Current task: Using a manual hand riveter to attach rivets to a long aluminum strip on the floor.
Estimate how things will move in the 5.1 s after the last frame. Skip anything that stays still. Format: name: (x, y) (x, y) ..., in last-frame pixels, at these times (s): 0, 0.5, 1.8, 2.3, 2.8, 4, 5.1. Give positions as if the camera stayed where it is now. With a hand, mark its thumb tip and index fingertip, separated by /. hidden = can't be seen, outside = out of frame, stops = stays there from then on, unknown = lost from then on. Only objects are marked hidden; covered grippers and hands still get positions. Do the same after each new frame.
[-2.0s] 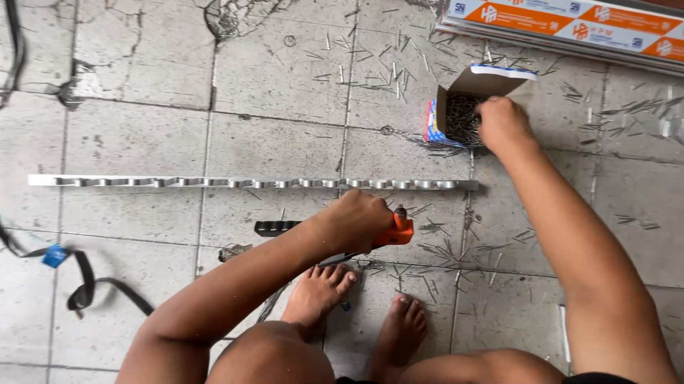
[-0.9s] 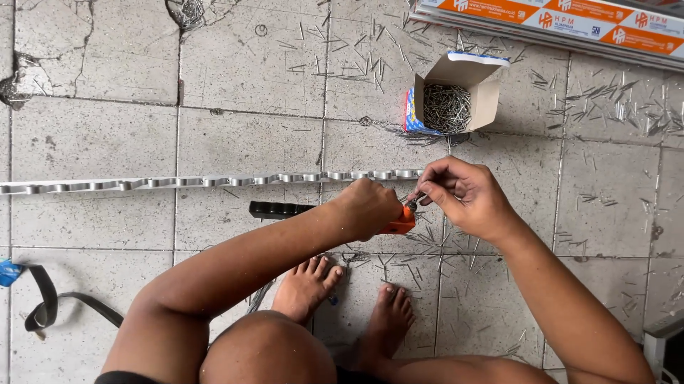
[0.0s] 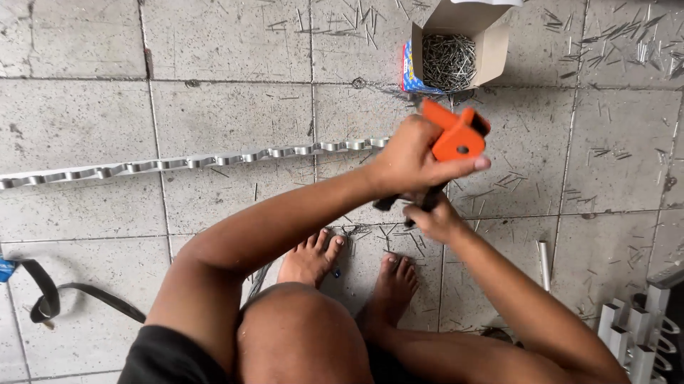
orange and black hand riveter: (454, 144) (427, 168) (425, 160) (427, 179) (430, 186) (426, 190) (429, 180)
left hand: (482, 161)/(445, 154) (380, 157)/(383, 135) (444, 165)/(426, 188) (411, 140)/(430, 166) (421, 147)/(426, 174) (426, 157)/(428, 185) (419, 145)/(435, 178)
right hand: (407, 207)/(409, 201) (439, 204)/(436, 219) (426, 210)/(440, 210) (435, 236)/(451, 238) (461, 250)/(463, 251) (438, 253)/(446, 253) (431, 230)/(442, 232)

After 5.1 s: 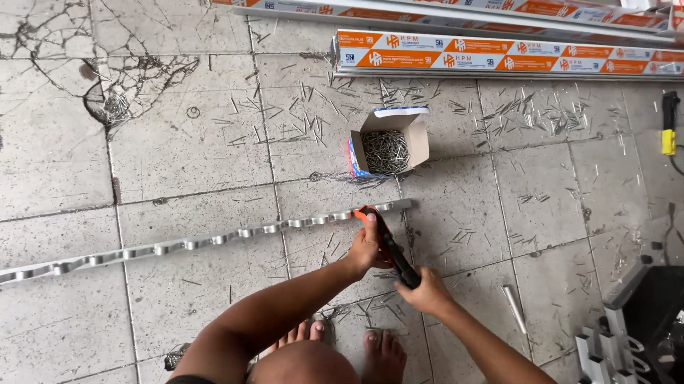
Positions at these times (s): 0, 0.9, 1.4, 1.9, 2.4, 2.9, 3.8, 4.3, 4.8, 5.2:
orange and black hand riveter: (385, 240) (379, 237) (378, 235) (380, 235) (351, 241) (343, 264) (375, 266) (369, 242) (412, 213) (411, 209)
small silver blind rivet: hidden hidden hidden hidden hidden hidden (385, 244) (357, 210) (410, 192) (397, 179)
left hand: (366, 213)/(389, 237) (368, 205)/(385, 231) (369, 200)/(377, 224) (380, 209)/(383, 227) (354, 262)/(338, 237) (345, 274)/(329, 267) (352, 269)/(352, 260) (368, 258)/(352, 247) (404, 236)/(391, 207) (411, 233)/(387, 211)
right hand: (399, 286)/(409, 286) (391, 277)/(407, 286) (388, 285)/(407, 288) (388, 278)/(402, 286) (397, 248)/(396, 245) (382, 150)/(380, 149) (388, 240)/(369, 225) (398, 265)/(382, 214) (357, 279)/(361, 249) (383, 258)/(387, 257)

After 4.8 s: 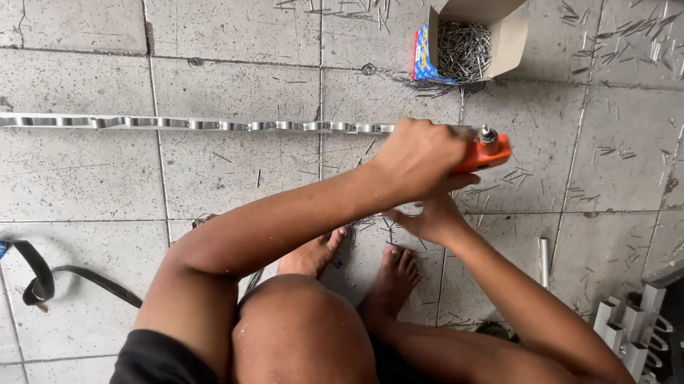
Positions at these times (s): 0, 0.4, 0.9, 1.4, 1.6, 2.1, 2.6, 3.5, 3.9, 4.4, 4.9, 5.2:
orange and black hand riveter: (478, 156) (477, 151) (418, 179) (413, 170) (417, 175) (421, 173) (416, 178) (415, 179) (411, 175) (412, 171) (417, 182) (412, 176)
small silver blind rivet: (485, 129) (473, 110) (384, 137) hidden hidden hidden hidden hidden hidden hidden hidden hidden
left hand: (462, 181)/(458, 143) (476, 179)/(454, 146) (426, 167)/(413, 179) (409, 154)/(412, 185) (420, 149)/(414, 180) (425, 146)/(424, 165) (414, 139)/(420, 167) (410, 141)/(413, 163) (406, 132)/(414, 158) (406, 133)/(412, 160) (415, 137)/(412, 159) (412, 138)/(411, 159)
right hand: (390, 212)/(402, 182) (423, 197)/(426, 196) (414, 220)/(413, 238) (422, 221)/(446, 226) (423, 220)/(434, 228) (420, 218)/(441, 215) (423, 222)/(440, 228) (448, 247)/(457, 248) (422, 219)/(434, 223) (419, 220)/(432, 223) (424, 232)/(436, 235) (413, 214)/(429, 225)

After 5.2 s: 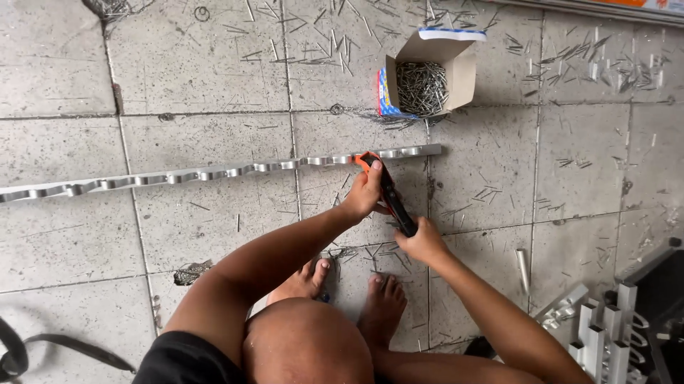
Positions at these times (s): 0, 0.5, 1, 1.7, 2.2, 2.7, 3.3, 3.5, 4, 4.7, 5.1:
orange and black hand riveter: (389, 192) (391, 192) (383, 188) (375, 182) (393, 180) (371, 244) (389, 232) (393, 239) (378, 235) (392, 221) (387, 221)
left hand: (384, 157)/(386, 176) (383, 156)/(388, 178) (374, 153)/(383, 173) (365, 148)/(382, 170) (405, 216)/(399, 179) (385, 251)/(370, 246) (379, 250)/(382, 228) (380, 252)/(384, 231) (370, 255)/(371, 231) (371, 231)/(381, 212) (362, 234)/(374, 211)
right hand: (395, 228)/(411, 237) (397, 240)/(414, 242) (411, 247)/(422, 246) (391, 227)/(402, 220) (423, 261)/(437, 261) (428, 70)/(418, 62) (414, 75)/(418, 71) (416, 68)/(418, 69) (420, 70)/(417, 66) (435, 177)/(423, 173) (423, 178)/(412, 177)

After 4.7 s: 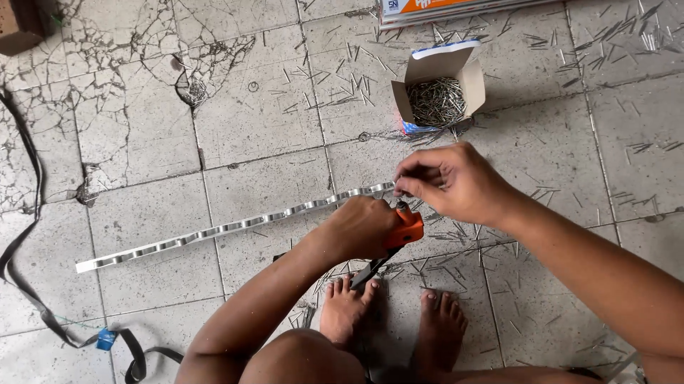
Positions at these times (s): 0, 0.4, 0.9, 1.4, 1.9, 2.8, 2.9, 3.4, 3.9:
orange and black hand riveter: (402, 231) (403, 234) (403, 233) (405, 169) (399, 181) (415, 213) (417, 215) (420, 199) (415, 207)
small silver blind rivet: (400, 196) (399, 199) (398, 197) (349, 148) (348, 154) (376, 192) hidden hidden hidden
left hand: (383, 241)/(392, 224) (380, 247)/(391, 226) (377, 245)/(388, 224) (426, 185)/(404, 168) (405, 173)/(402, 187) (368, 234)/(363, 208) (365, 232)/(362, 207) (362, 208)/(363, 202) (380, 216)/(378, 185)
right hand: (406, 180)/(396, 178) (400, 183)/(391, 184) (400, 185)/(392, 184) (400, 254)/(396, 229) (412, 265)/(388, 249) (436, 261)/(445, 266) (441, 261)/(451, 263) (446, 246)/(461, 247) (459, 235)/(471, 232)

